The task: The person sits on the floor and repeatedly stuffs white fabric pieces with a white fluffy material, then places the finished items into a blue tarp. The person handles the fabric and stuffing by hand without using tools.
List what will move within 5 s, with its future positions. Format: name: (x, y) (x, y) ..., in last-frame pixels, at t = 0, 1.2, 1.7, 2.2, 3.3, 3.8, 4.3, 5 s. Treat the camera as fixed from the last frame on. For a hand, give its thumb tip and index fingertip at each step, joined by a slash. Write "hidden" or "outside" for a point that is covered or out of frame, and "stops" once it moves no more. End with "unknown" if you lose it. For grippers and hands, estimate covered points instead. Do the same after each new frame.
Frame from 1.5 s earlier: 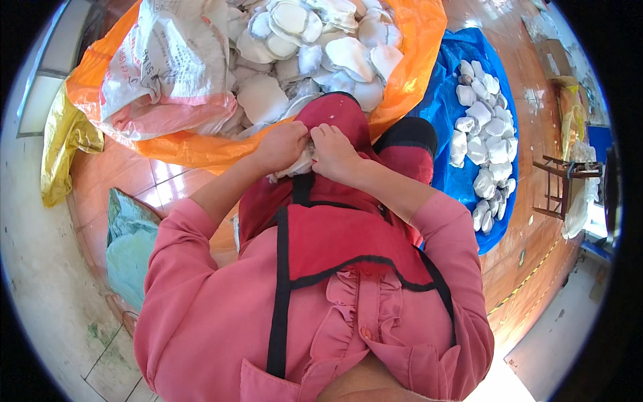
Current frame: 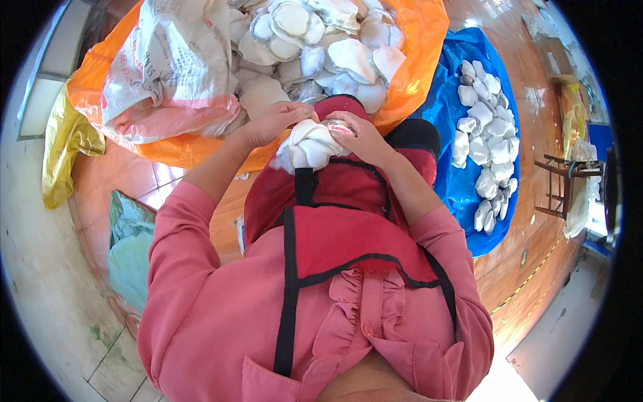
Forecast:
white and gray plush fabric piece: (312, 144) (364, 151) (357, 151) (359, 148) (329, 124) (335, 140) (334, 147) (331, 162)
left hand: (314, 122)/(317, 124) (360, 150)/(350, 139) (349, 158)/(342, 144) (355, 149)/(351, 138) (309, 112)/(317, 107) (322, 139)/(324, 124) (321, 145)/(324, 131) (327, 149)/(325, 133)
right hand: (332, 135)/(328, 120) (368, 116)/(367, 112) (355, 118)/(357, 115) (355, 107)/(358, 108) (342, 125)/(342, 118) (354, 145)/(349, 134) (347, 146)/(361, 116) (342, 160)/(339, 138)

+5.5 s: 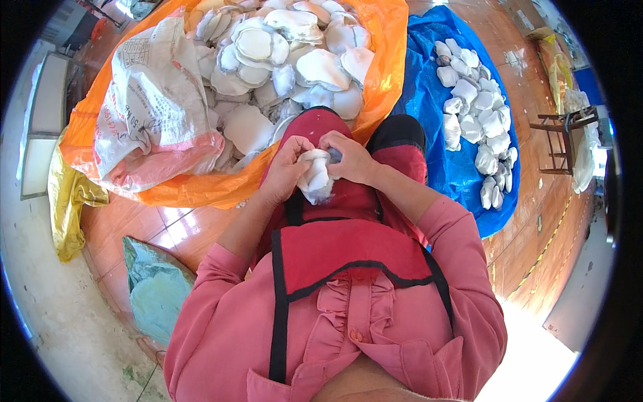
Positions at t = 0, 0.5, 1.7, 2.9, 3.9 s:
white and gray plush fabric piece: (316, 175) (318, 179) (312, 178) (321, 181) (318, 160)
left hand: (313, 164)/(311, 150) (312, 165)/(311, 152) (298, 171)/(300, 158) (305, 179)/(304, 162) (308, 150)/(307, 138)

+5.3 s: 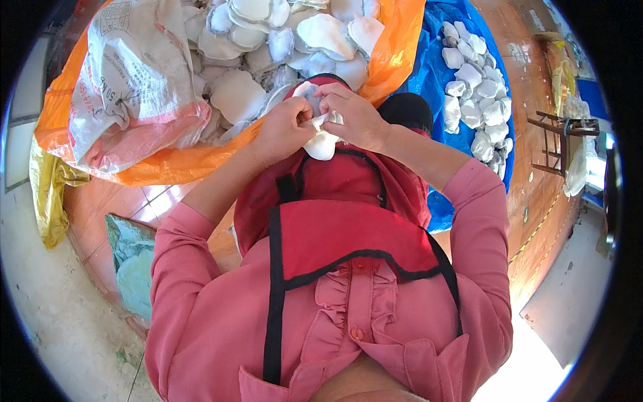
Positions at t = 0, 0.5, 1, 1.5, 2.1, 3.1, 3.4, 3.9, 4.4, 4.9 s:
white and gray plush fabric piece: (320, 129) (328, 161) (321, 179) (310, 146) (307, 145) (310, 152) (305, 142) (306, 131) (328, 136) (330, 142)
left hand: (310, 129)/(306, 121) (313, 159)/(320, 140) (308, 166)/(305, 147) (303, 128)/(300, 117) (300, 134)/(309, 116) (303, 144)/(304, 132) (298, 137)/(298, 134) (289, 126)/(285, 123) (300, 136)/(299, 121) (310, 148)/(315, 124)
right hand: (327, 126)/(328, 113) (337, 150)/(341, 137) (326, 167)/(319, 152) (314, 130)/(318, 121) (311, 128)/(315, 117) (313, 149)/(320, 138) (308, 146)/(314, 135) (332, 157)/(332, 153) (339, 131)/(329, 104) (336, 139)/(329, 110)

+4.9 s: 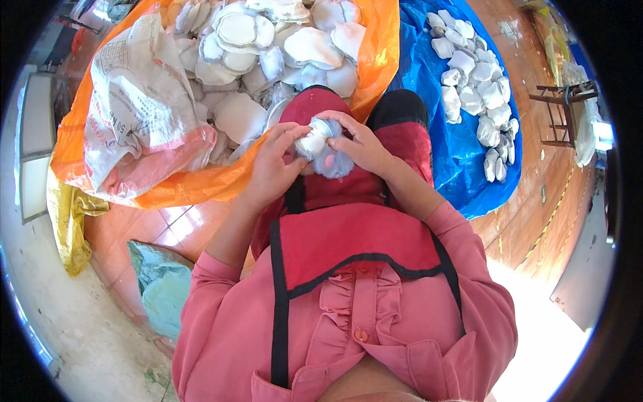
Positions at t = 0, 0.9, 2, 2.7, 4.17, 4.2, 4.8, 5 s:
white and gray plush fabric piece: (325, 148) (321, 155) (313, 146) (316, 148) (319, 152) (319, 152) (308, 146) (310, 145)
left hand: (307, 156)/(308, 132) (310, 162)/(299, 147) (306, 155)/(302, 130) (300, 158)/(308, 139) (311, 157)/(308, 145) (310, 157)/(307, 145) (296, 150)/(296, 140) (297, 146)/(296, 138)
right hand: (330, 144)/(320, 118) (328, 153)/(319, 128) (316, 127)/(321, 129) (312, 125)/(321, 127) (305, 125)/(312, 126) (304, 125)/(311, 127) (313, 168)/(304, 136) (312, 162)/(311, 140)

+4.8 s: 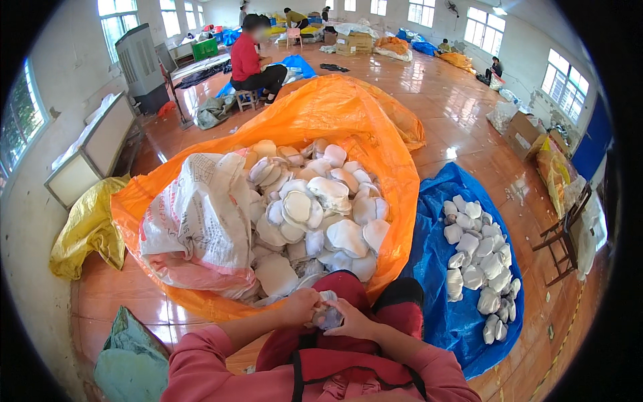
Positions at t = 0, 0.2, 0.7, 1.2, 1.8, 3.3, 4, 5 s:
white and gray plush fabric piece: (327, 312) (328, 311) (333, 311) (328, 302) (330, 314) (329, 308) (328, 287) (319, 304)
left hand: (316, 312)/(318, 305) (317, 309)/(319, 303) (326, 316)/(322, 310) (322, 302)/(320, 297) (322, 311)/(320, 307) (313, 299)/(312, 293) (333, 306)/(322, 268) (320, 311)/(312, 284)
right hand: (326, 328)/(326, 303) (326, 323)/(330, 307) (332, 315)/(332, 310) (326, 315)/(332, 296) (329, 318)/(331, 301) (332, 312)/(327, 292) (337, 301)/(342, 284) (328, 313)/(332, 296)

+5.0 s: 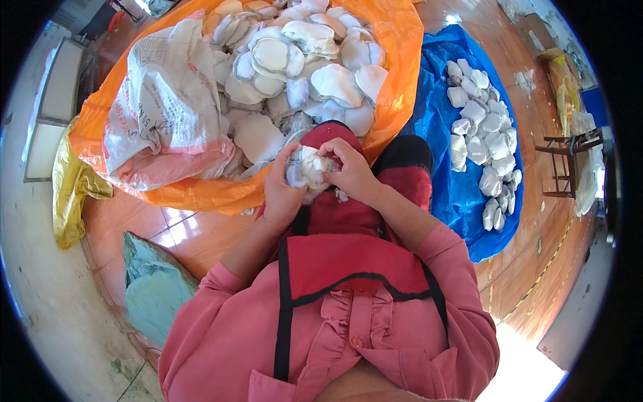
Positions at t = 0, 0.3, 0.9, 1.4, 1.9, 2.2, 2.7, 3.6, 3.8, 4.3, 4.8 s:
white and gray plush fabric piece: (308, 169) (310, 169) (311, 169) (317, 181) (315, 180) (322, 178) (315, 165) (327, 178) (330, 179) (321, 179) (322, 181)
left hand: (311, 178)/(296, 145) (320, 180)/(297, 144) (319, 178)/(307, 146) (316, 184)/(316, 162) (315, 185)/(316, 164) (327, 178)/(324, 162) (310, 163)/(303, 141) (321, 180)/(323, 159) (329, 186)/(329, 161) (312, 187)/(301, 162) (317, 192)/(316, 169)
right hand: (321, 179)/(323, 157) (321, 176)/(322, 159) (322, 175)/(327, 161) (325, 183)/(326, 176) (319, 182)/(324, 175) (322, 170)/(328, 167) (335, 167)/(332, 153) (329, 172)/(333, 161) (329, 174)/(333, 160) (331, 187)/(333, 160) (328, 183)/(334, 167)

